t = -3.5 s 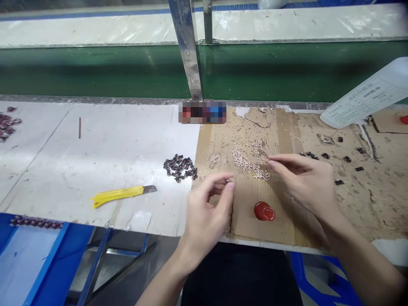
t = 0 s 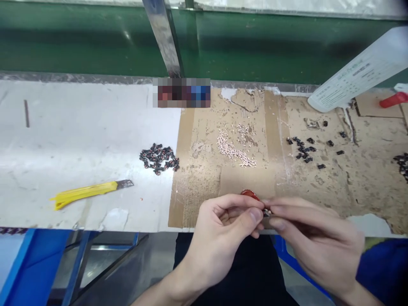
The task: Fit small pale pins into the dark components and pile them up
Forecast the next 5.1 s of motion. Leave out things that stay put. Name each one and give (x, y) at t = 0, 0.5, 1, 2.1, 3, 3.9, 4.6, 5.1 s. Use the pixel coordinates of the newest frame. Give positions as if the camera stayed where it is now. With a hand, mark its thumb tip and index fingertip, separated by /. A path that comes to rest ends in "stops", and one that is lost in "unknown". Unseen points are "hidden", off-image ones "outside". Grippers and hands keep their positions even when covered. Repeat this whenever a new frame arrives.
small dark component: (267, 212) hidden hidden (315, 164) stops
small dark component: hidden hidden hidden hidden hidden (223, 205) (250, 212) (264, 219)
small pale pin: hidden hidden hidden (279, 167) (277, 200) (265, 206) (270, 214) (270, 219)
left hand: (268, 210)/(268, 210) (256, 203)/(248, 189) (157, 174)/(162, 176) (183, 183)/(191, 177) (267, 200)/(277, 204) (227, 208)/(235, 202) (246, 209)/(255, 209) (263, 214)/(267, 215)

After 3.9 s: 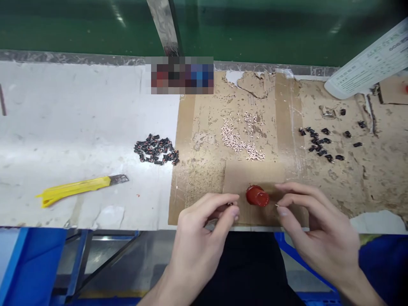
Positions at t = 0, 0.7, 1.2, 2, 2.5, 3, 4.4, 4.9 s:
small dark component: (229, 204) (259, 214) (264, 221) (270, 215) (278, 207) hidden (334, 151) (334, 151)
small pale pin: (277, 206) (285, 216) (287, 223) (292, 222) hidden hidden hidden hidden
small pale pin: hidden hidden hidden hidden hidden hidden (289, 177) (287, 199)
left hand: (234, 208)/(244, 201) (257, 211)/(269, 211) (279, 218)/(284, 219) (303, 221)/(293, 220) (308, 230)/(279, 208) (174, 171)/(184, 167) (276, 189)/(289, 184) (273, 201)/(285, 200)
right hand: (281, 208)/(279, 210) (284, 211)/(284, 217) (286, 220)/(290, 229) (287, 224)/(294, 219) unknown

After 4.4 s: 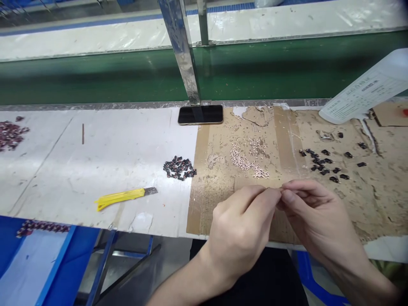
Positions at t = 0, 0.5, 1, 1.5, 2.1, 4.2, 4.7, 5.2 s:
small dark component: hidden hidden (248, 212) (239, 206) (279, 224) hidden hidden hidden
small pale pin: (281, 190) (280, 207) (279, 219) (274, 217) (287, 226) hidden hidden hidden
small pale pin: hidden hidden hidden hidden hidden hidden (249, 165) (279, 194)
left hand: (270, 198)/(281, 195) (269, 208)/(278, 207) (247, 216)/(251, 211) (239, 213)/(242, 204) (276, 223)/(282, 223) (181, 184)/(185, 179) (182, 185)/(186, 183) (265, 201)/(275, 196)
right hand: (283, 194)/(287, 187) (277, 205)/(276, 210) (285, 218)/(282, 219) (279, 218)/(276, 218) (286, 222)/(287, 230) unknown

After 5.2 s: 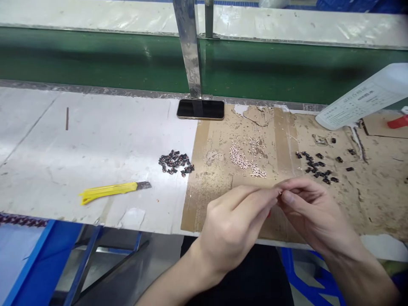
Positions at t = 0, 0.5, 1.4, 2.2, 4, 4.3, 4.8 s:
small dark component: hidden hidden (233, 206) (271, 219) hidden hidden hidden
small pale pin: (280, 194) (278, 203) (274, 217) (284, 224) hidden hidden hidden
left hand: (267, 200)/(278, 196) (270, 209)/(283, 209) (235, 209)/(243, 204) (269, 220)/(275, 218) (184, 176)/(188, 172) (181, 183)/(185, 179) (216, 185)/(216, 180)
right hand: (279, 195)/(282, 187) (274, 209)/(282, 200) (279, 221)/(276, 218) (283, 221)/(282, 226) (311, 181)/(311, 177) (254, 171)/(249, 174) (260, 165)/(256, 164)

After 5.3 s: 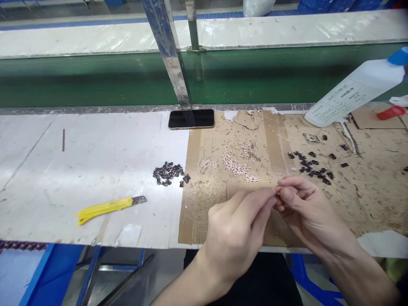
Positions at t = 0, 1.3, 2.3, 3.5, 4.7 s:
small dark component: hidden (225, 220) (268, 234) (319, 183) hidden
small pale pin: (278, 188) (265, 221) (272, 234) hidden hidden
left hand: (269, 200)/(278, 195) (231, 220)/(232, 215) (268, 238)/(270, 232) (189, 183)/(188, 176) (250, 200)/(258, 195)
right hand: (279, 190)/(280, 185) (270, 221)/(267, 222) (270, 230)/(272, 237) (325, 183)/(329, 180) (271, 176)/(272, 171)

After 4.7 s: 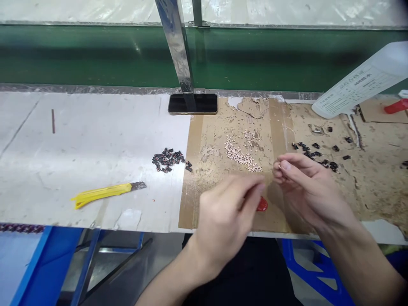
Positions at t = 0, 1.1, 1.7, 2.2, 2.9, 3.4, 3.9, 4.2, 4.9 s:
small dark component: hidden hidden hidden (227, 213) (272, 222) (272, 223) (273, 222) (286, 212) hidden
small pale pin: (279, 163) (280, 217) (272, 213) (263, 209) (281, 223) (274, 223) (275, 221) hidden hidden
left hand: (255, 187)/(265, 181) (268, 216)/(278, 218) (250, 224)/(256, 222) (229, 218)/(237, 207) (269, 220)/(269, 215) (269, 222)/(269, 220) (272, 218)/(254, 225) (276, 206)/(269, 196) (233, 164)/(233, 165)
right hand: (277, 164)/(277, 159) (276, 218)/(278, 219) (275, 214)/(274, 215) (267, 209)/(265, 209) (278, 220)/(281, 226) (271, 222)/(272, 225) (275, 227)/(275, 222) (289, 213)/(292, 207) (254, 164)/(251, 161)

